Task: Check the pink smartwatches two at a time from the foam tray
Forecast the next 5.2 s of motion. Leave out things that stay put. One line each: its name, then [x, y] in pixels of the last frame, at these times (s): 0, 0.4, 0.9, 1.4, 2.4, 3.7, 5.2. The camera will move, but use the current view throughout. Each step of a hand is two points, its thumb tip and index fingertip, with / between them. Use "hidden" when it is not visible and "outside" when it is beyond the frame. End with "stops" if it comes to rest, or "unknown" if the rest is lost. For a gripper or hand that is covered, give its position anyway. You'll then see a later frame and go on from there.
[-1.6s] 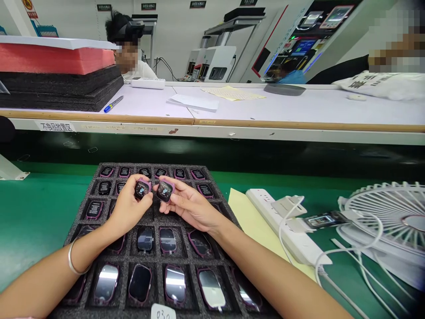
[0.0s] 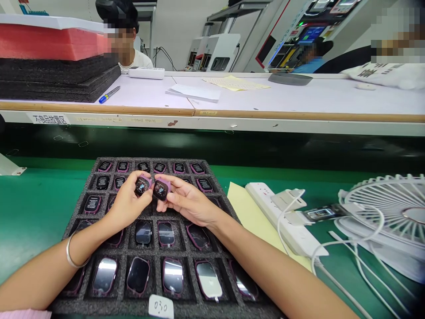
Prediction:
pink smartwatch: [142, 186] [142, 186] [142, 187] [142, 187] [147, 184] [151, 187] [152, 188]
pink smartwatch: [161, 190] [161, 190] [161, 190] [161, 191] [169, 182] [169, 187] [170, 187]
left hand: [151, 189]/[150, 176] [151, 190]/[150, 177] [153, 190]/[150, 177] [153, 189]/[150, 177] [151, 177]/[151, 173] [156, 190]/[153, 179] [153, 187]/[154, 180]
right hand: [167, 196]/[154, 177] [167, 196]/[154, 178] [167, 196]/[155, 178] [167, 196]/[154, 178] [171, 179]/[163, 173] [165, 191]/[162, 178] [167, 192]/[164, 179]

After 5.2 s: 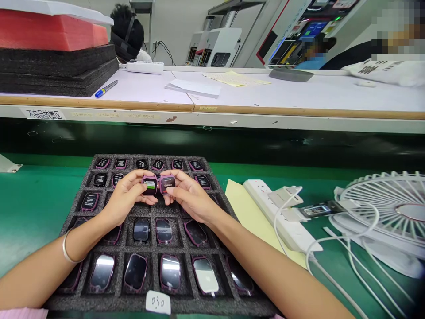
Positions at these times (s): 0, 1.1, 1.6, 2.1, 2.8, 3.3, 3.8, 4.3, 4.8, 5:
pink smartwatch: [150, 185] hidden [125, 180] [140, 161] [146, 167] stops
pink smartwatch: [168, 184] [172, 206] [200, 205] [178, 166] [172, 170] stops
right hand: [164, 190]/[162, 176] [175, 234]/[164, 189] [193, 211]/[181, 166] [185, 152]/[174, 153] [178, 158]/[167, 157] [173, 181]/[168, 157] [172, 180]/[168, 157] stops

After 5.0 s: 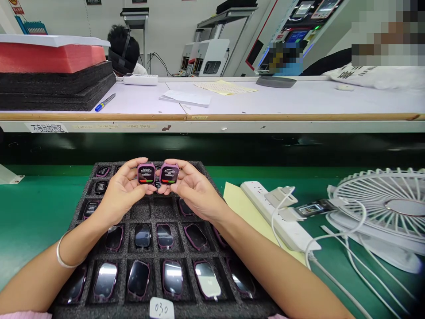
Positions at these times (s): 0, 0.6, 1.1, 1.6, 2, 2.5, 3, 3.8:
pink smartwatch: [146, 174] [146, 175] [146, 176] [146, 177] [146, 177] [146, 178] [148, 180] [151, 184]
left hand: [154, 186]/[148, 161] [154, 187]/[147, 163] [153, 189]/[147, 166] [152, 189]/[147, 166] [153, 188]/[148, 166] [155, 185]/[147, 167] [152, 181]/[150, 170] [161, 201]/[164, 173]

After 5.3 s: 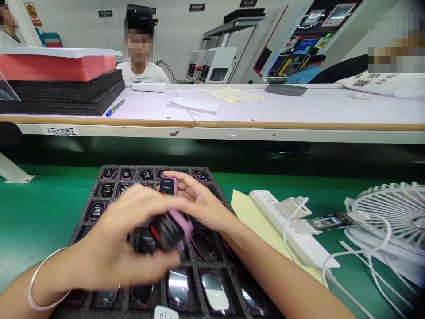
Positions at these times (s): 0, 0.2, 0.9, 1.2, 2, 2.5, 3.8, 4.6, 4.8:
pink smartwatch: [171, 229] [145, 183] [146, 202] [147, 211] [157, 200] [157, 198] [153, 196] stops
pink smartwatch: [168, 186] [167, 191] [169, 190] [173, 181] [178, 175] [177, 183] [178, 182] [175, 182] [174, 196]
left hand: [168, 240]/[185, 202] [148, 188]/[147, 168] unknown
right hand: [167, 203]/[162, 175] [167, 202]/[157, 178] [166, 203]/[160, 181] [171, 195]/[170, 170] [178, 183]/[175, 164] [182, 198]/[172, 166] [177, 184]/[174, 172] [176, 187]/[172, 171] [178, 210]/[170, 185]

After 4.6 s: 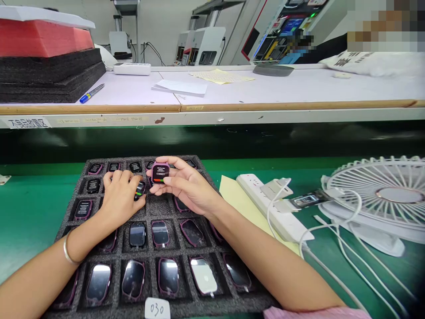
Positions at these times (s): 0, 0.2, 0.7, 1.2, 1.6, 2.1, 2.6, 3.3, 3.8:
pink smartwatch: [160, 174] [157, 190] [162, 226] [170, 291] [160, 177] [152, 191] [167, 188] stops
left hand: [140, 192]/[140, 180] [141, 193]/[139, 181] [141, 193]/[141, 181] [138, 192]/[139, 180] [137, 191]/[137, 179] [139, 195]/[137, 184] [149, 195]/[144, 183] [148, 196]/[141, 173] [143, 184]/[134, 162]
right hand: [161, 180]/[157, 162] [162, 205]/[151, 178] unknown

